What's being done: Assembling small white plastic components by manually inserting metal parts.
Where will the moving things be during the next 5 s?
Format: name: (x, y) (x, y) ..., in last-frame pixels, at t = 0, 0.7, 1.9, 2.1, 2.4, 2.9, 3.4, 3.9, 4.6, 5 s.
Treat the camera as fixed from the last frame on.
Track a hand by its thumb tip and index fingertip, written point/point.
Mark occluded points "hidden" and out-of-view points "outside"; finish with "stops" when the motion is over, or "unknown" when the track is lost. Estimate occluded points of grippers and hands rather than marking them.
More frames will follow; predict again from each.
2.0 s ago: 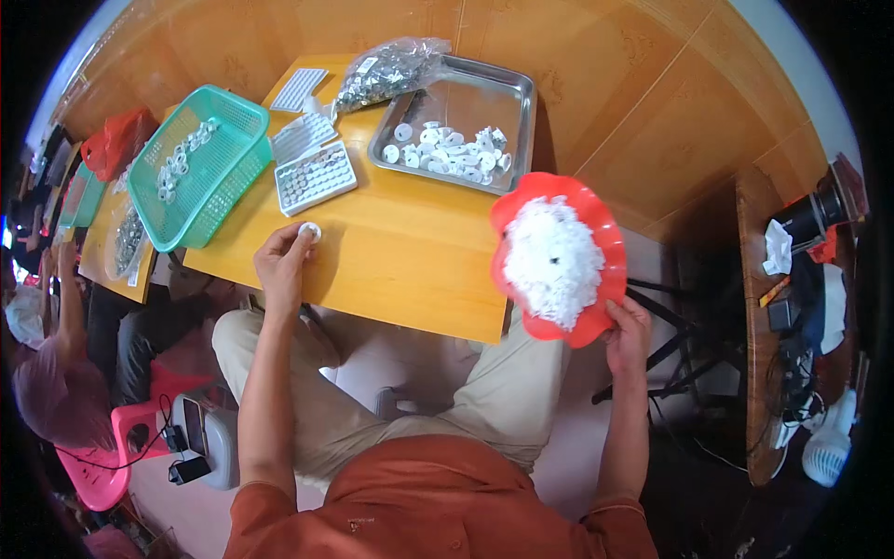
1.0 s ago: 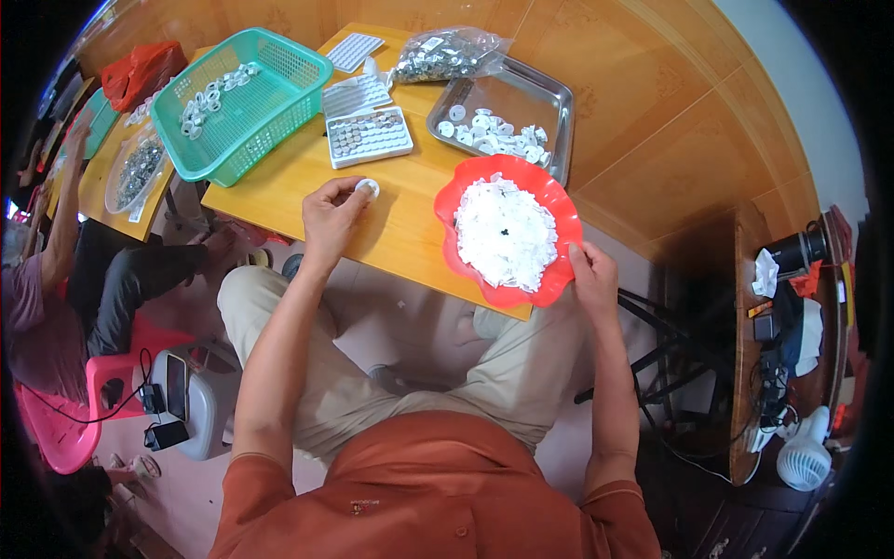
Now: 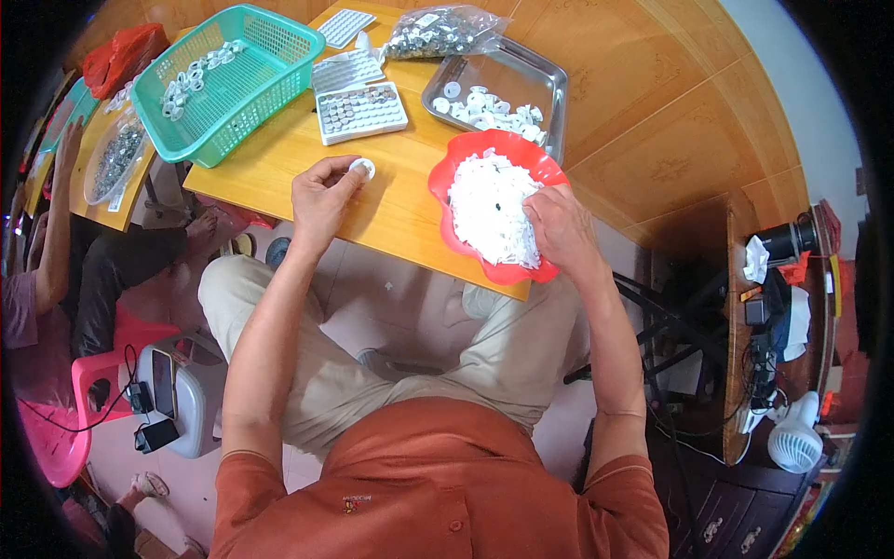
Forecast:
round white plastic casing: (362, 169) (364, 179) (438, 209) (467, 216) (482, 225) (476, 222) (470, 211) (469, 214) (469, 216) (464, 220)
small white plastic tab: hidden hidden (527, 199) (517, 196) (492, 208) (499, 212) (506, 215) (481, 213) (477, 216) hidden
left hand: (361, 168)/(360, 161) (362, 178)/(363, 171) (436, 207)/(439, 195) (464, 216)/(467, 201) (480, 223)/(484, 209) (470, 217)/(475, 206) (459, 219)/(461, 200) (461, 226)/(459, 205) (461, 230)/(459, 209) (458, 231)/(458, 215)
right hand: (532, 210)/(531, 206) (538, 209)/(538, 200) (531, 203)/(528, 193) (521, 202)/(520, 189) (504, 210)/(502, 197) (496, 220)/(492, 207) (518, 211)/(514, 200) (488, 219)/(490, 209) (483, 224)/(487, 214) (481, 228)/(482, 219)

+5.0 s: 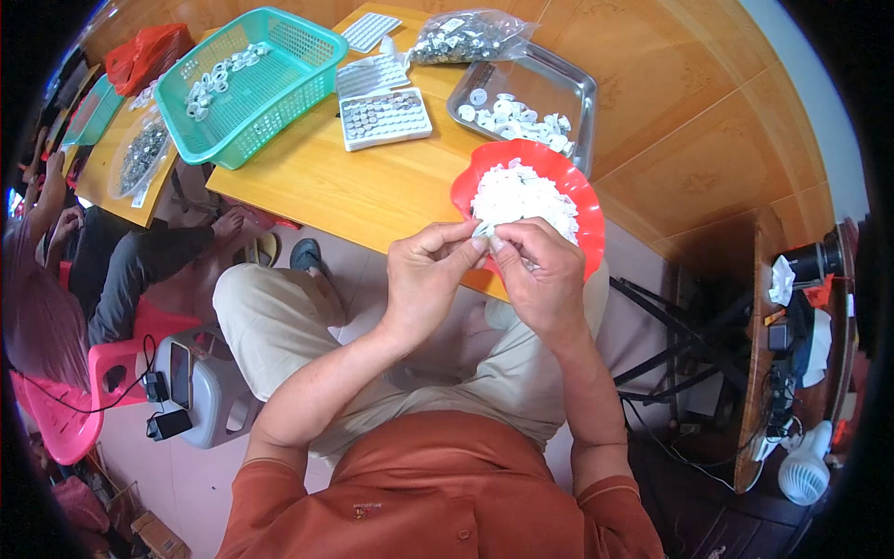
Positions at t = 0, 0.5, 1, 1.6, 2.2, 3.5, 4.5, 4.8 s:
round white plastic casing: (485, 233) (493, 240) (494, 238) (560, 166) (578, 139) (582, 130) (568, 124) (566, 123)
left hand: (479, 245)/(479, 228) (483, 246)/(487, 232) (485, 245)/(486, 227) (461, 230)/(465, 209) (419, 202)/(423, 192) (406, 200)/(408, 191) stops
right hand: (502, 243)/(504, 234) (500, 240)/(502, 235) (500, 235)/(493, 227) (567, 163)/(562, 158) (573, 130)/(572, 127) (586, 128)/(585, 129) (571, 121)/(573, 121) (566, 107)/(566, 109)

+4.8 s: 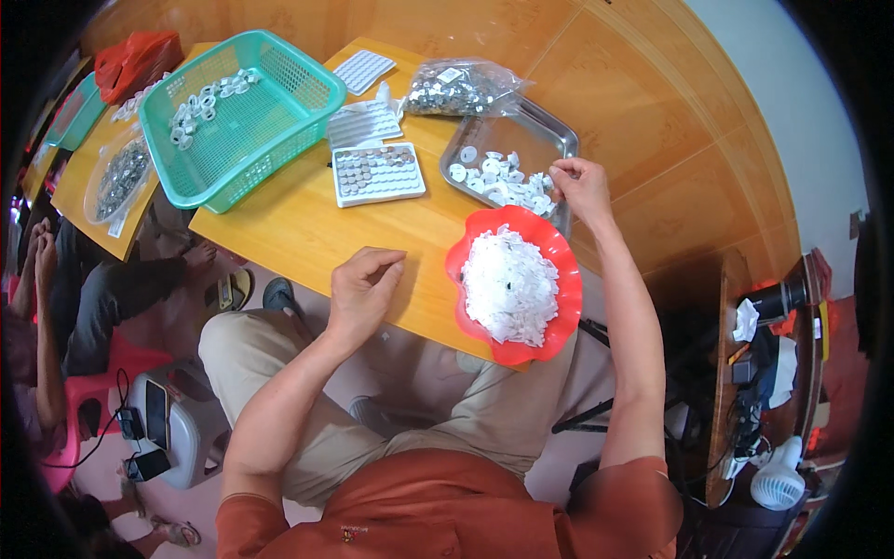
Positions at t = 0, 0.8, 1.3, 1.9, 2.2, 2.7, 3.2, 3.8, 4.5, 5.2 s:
round white plastic casing: (549, 180) (467, 156) (421, 167) (320, 142) (271, 163) (271, 163) (271, 163) hidden hidden hidden
round white plastic casing: hidden hidden hidden hidden hidden (217, 107) (260, 120) (329, 197) (333, 207) (340, 213)
left hand: (397, 266)/(400, 256) (389, 269)/(392, 258) (365, 251)/(366, 240) (360, 242)/(361, 230) (345, 227)/(345, 217) (359, 208)/(361, 195) (306, 193)/(311, 180) (308, 208)/(325, 186) (319, 213)/(327, 198) (328, 217)/(335, 206)
right hand: (552, 168)/(552, 169) (464, 164)/(465, 160) (405, 172)/(408, 168) (300, 144)/(306, 140) (220, 120)/(228, 109) (218, 115)/(230, 102) (258, 137)/(268, 104) (333, 213)/(329, 182) (412, 170)/(413, 160) (411, 165)/(408, 161)

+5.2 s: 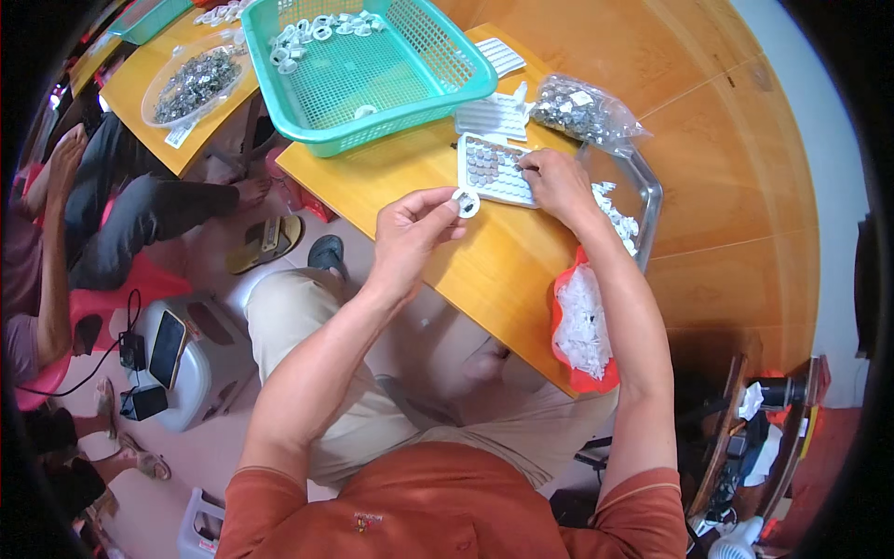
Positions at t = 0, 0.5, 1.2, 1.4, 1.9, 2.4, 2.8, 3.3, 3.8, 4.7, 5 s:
round white plastic casing: (465, 203) (469, 206) (468, 222) (470, 227) (483, 233) (470, 219) (433, 205) (447, 218) (464, 229) (475, 232) (477, 233)
silver button cell: hidden hidden (503, 229) (508, 229) (514, 239) (496, 238) (482, 237) (465, 236) (475, 235) (480, 240) (483, 242)
left hand: (453, 203)/(460, 193) (459, 206)/(466, 197) (468, 224)/(469, 209) (468, 226)/(468, 215) (483, 234)/(479, 220) (469, 220)/(466, 207) (433, 207)/(428, 195) (448, 224)/(443, 197) (464, 235)/(463, 220) (478, 241)/(477, 224) (478, 242)/(478, 225)
right hand: (528, 174)/(524, 168) (537, 176)/(529, 169) (504, 234)/(499, 219) (510, 237)/(505, 222) (519, 243)/(519, 234) (503, 239)/(499, 222) (470, 237)/(463, 219) (472, 240)/(473, 233) (482, 234)/(480, 227) (493, 240)/(489, 235) (494, 241)/(489, 235)

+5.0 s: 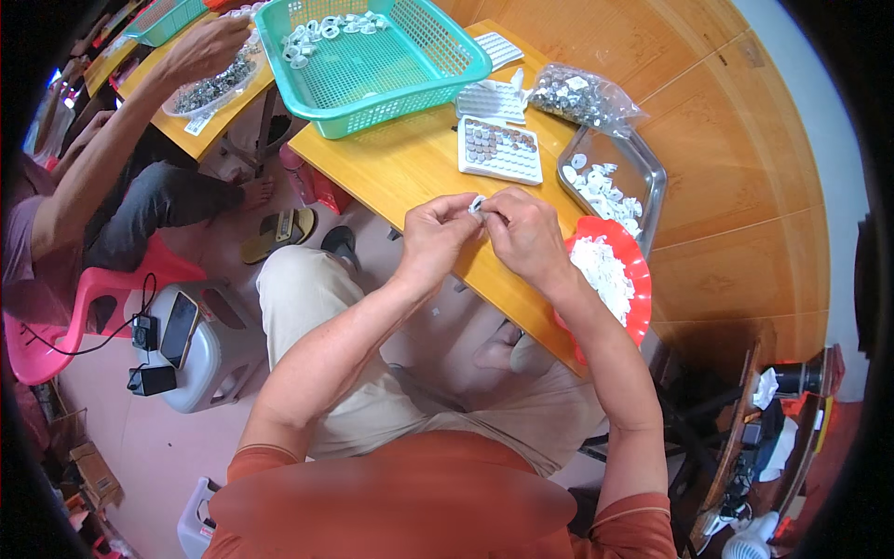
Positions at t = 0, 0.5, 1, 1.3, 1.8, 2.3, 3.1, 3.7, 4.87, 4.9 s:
round white plastic casing: (478, 205) (481, 209) (492, 211) (495, 211) (493, 215) (490, 215) (479, 207) stops
right hand: (494, 212)/(489, 207) (492, 211)/(494, 204) (496, 216)/(499, 206) (501, 214)/(500, 202) (506, 218)/(501, 205) (502, 216)/(497, 205) (519, 149)/(518, 140) (518, 156)/(516, 151) (487, 211)/(488, 210) (488, 211)/(488, 210)

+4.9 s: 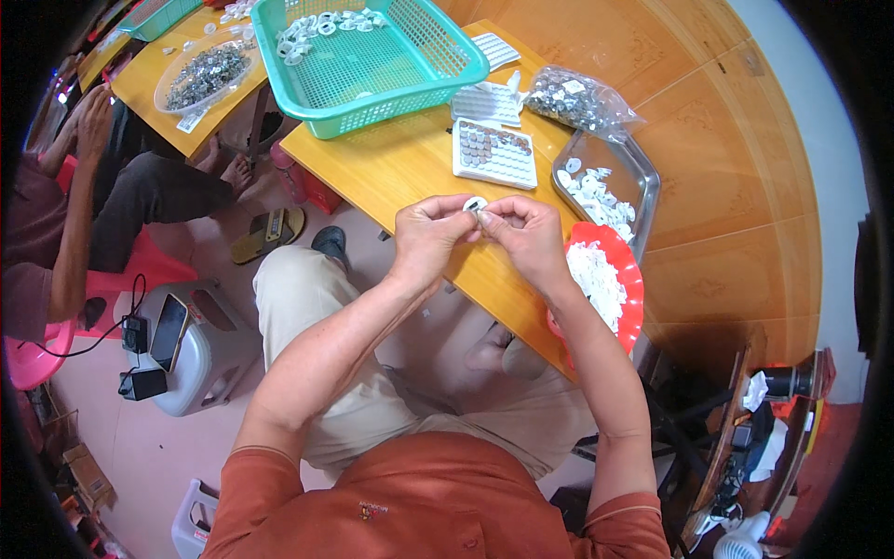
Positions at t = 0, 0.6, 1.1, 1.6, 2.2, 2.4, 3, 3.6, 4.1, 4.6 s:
round white plastic casing: (474, 207) (480, 209) (478, 211) (481, 207) (484, 208) (484, 210) (487, 213) (480, 214) (482, 218) (489, 219)
right hand: (482, 215)/(482, 214) (486, 215)/(491, 210) (485, 216)/(489, 211) (498, 220)/(498, 209) (495, 218)/(498, 213) (494, 215)/(497, 210) (501, 220)/(502, 214) (499, 220)/(496, 209) (496, 225)/(490, 208) (495, 224)/(489, 213)

